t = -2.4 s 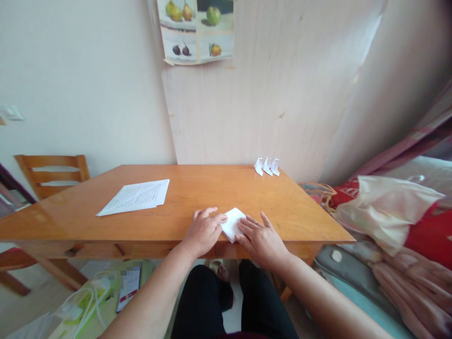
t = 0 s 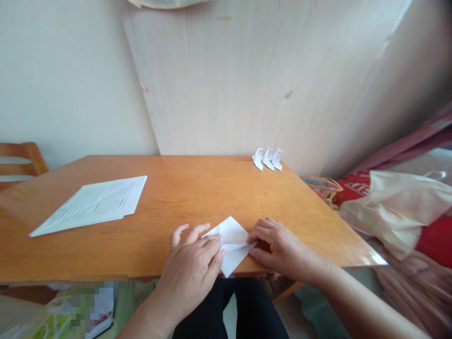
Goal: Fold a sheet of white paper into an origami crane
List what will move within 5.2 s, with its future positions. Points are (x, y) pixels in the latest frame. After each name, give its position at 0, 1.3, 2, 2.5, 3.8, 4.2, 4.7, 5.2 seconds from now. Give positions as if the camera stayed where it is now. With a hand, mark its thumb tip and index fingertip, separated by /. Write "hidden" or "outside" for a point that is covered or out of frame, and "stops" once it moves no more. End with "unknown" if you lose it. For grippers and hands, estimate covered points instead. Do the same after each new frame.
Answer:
left hand: (222, 253)/(226, 245) (221, 250)/(225, 245) (218, 247)/(213, 259) stops
right hand: (253, 250)/(251, 248) (258, 244)/(257, 247) stops

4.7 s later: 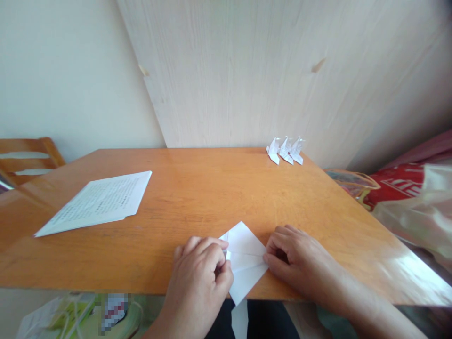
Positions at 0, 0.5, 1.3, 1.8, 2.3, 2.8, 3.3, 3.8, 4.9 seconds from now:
left hand: (223, 261)/(221, 273) (223, 261)/(220, 273) (223, 263)/(231, 261) (228, 263)/(238, 265) (221, 265)/(251, 259) stops
right hand: (273, 254)/(277, 263) (273, 254)/(276, 263) (274, 255)/(276, 263) (274, 254)/(277, 262) (274, 253)/(276, 261) (281, 251)/(281, 260) (280, 282)/(267, 275) (273, 289)/(263, 265) (290, 281)/(277, 264)

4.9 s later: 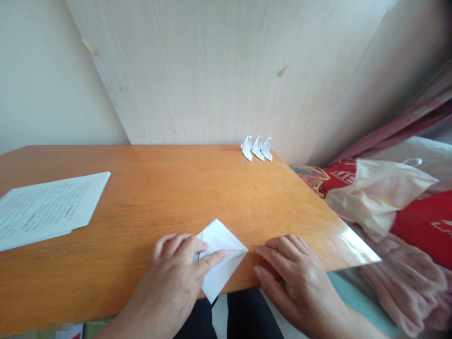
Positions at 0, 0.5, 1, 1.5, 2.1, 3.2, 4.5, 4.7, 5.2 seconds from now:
left hand: (196, 267)/(226, 255) (203, 267)/(224, 251) (184, 255)/(203, 227) (197, 254)/(207, 235) (194, 257)/(208, 247) (196, 257)/(207, 252) (199, 260)/(203, 264) stops
right hand: (261, 271)/(250, 257) (228, 296)/(215, 267) (222, 306)/(215, 269) (224, 304)/(215, 272) (225, 302)/(214, 270) (206, 305)/(203, 268) (210, 313)/(199, 274) (208, 316)/(200, 274) (210, 318)/(201, 273)

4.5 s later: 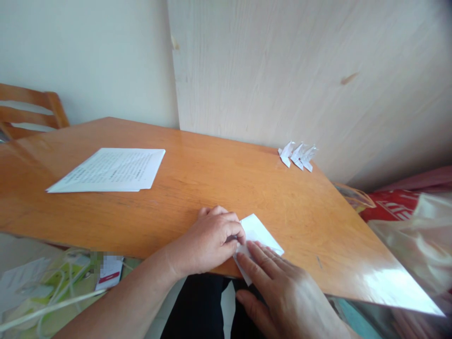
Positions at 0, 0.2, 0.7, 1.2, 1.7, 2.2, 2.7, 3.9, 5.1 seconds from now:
right hand: (245, 291)/(237, 254) (242, 293)/(237, 255) (243, 295)/(237, 255) (240, 307)/(238, 256) (242, 310)/(240, 256) (238, 302)/(239, 254) (236, 300)/(244, 261) (263, 290)/(266, 257) (280, 284)/(280, 244)

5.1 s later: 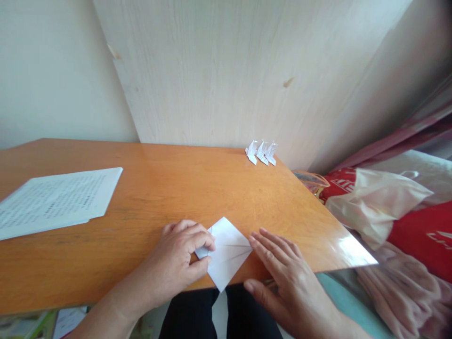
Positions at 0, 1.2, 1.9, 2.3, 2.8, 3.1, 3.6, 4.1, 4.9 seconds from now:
folded white origami paper: (223, 250) (222, 251) (220, 275) (224, 311) (231, 337) outside outside outside outside
left hand: (205, 256)/(213, 252) (215, 272)/(220, 255) (194, 294)/(217, 272) (183, 317)/(219, 295) outside outside outside outside outside
right hand: (253, 282)/(249, 243) (243, 286)/(238, 250) (275, 300)/(270, 297) (244, 323)/outside outside outside outside outside outside

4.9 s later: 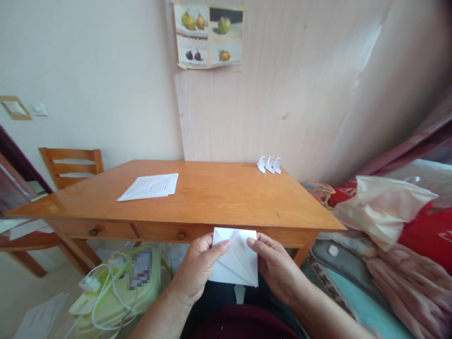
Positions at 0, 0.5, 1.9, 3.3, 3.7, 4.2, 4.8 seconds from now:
folded white origami paper: (234, 255) (236, 256) (222, 240) (222, 240) (228, 245) (249, 214) (245, 209)
left hand: (232, 242)/(237, 235) (235, 242)/(238, 236) (219, 229)/(218, 224) (216, 228)/(217, 223) (220, 229)/(227, 228) (219, 211)/(217, 209) (232, 217)/(241, 213)
right hand: (250, 242)/(245, 244) (246, 240)/(239, 242) (241, 252)/(241, 267) (250, 261)/(246, 240) (254, 256)/(240, 244) (263, 215)/(264, 225) (254, 207)/(255, 211)

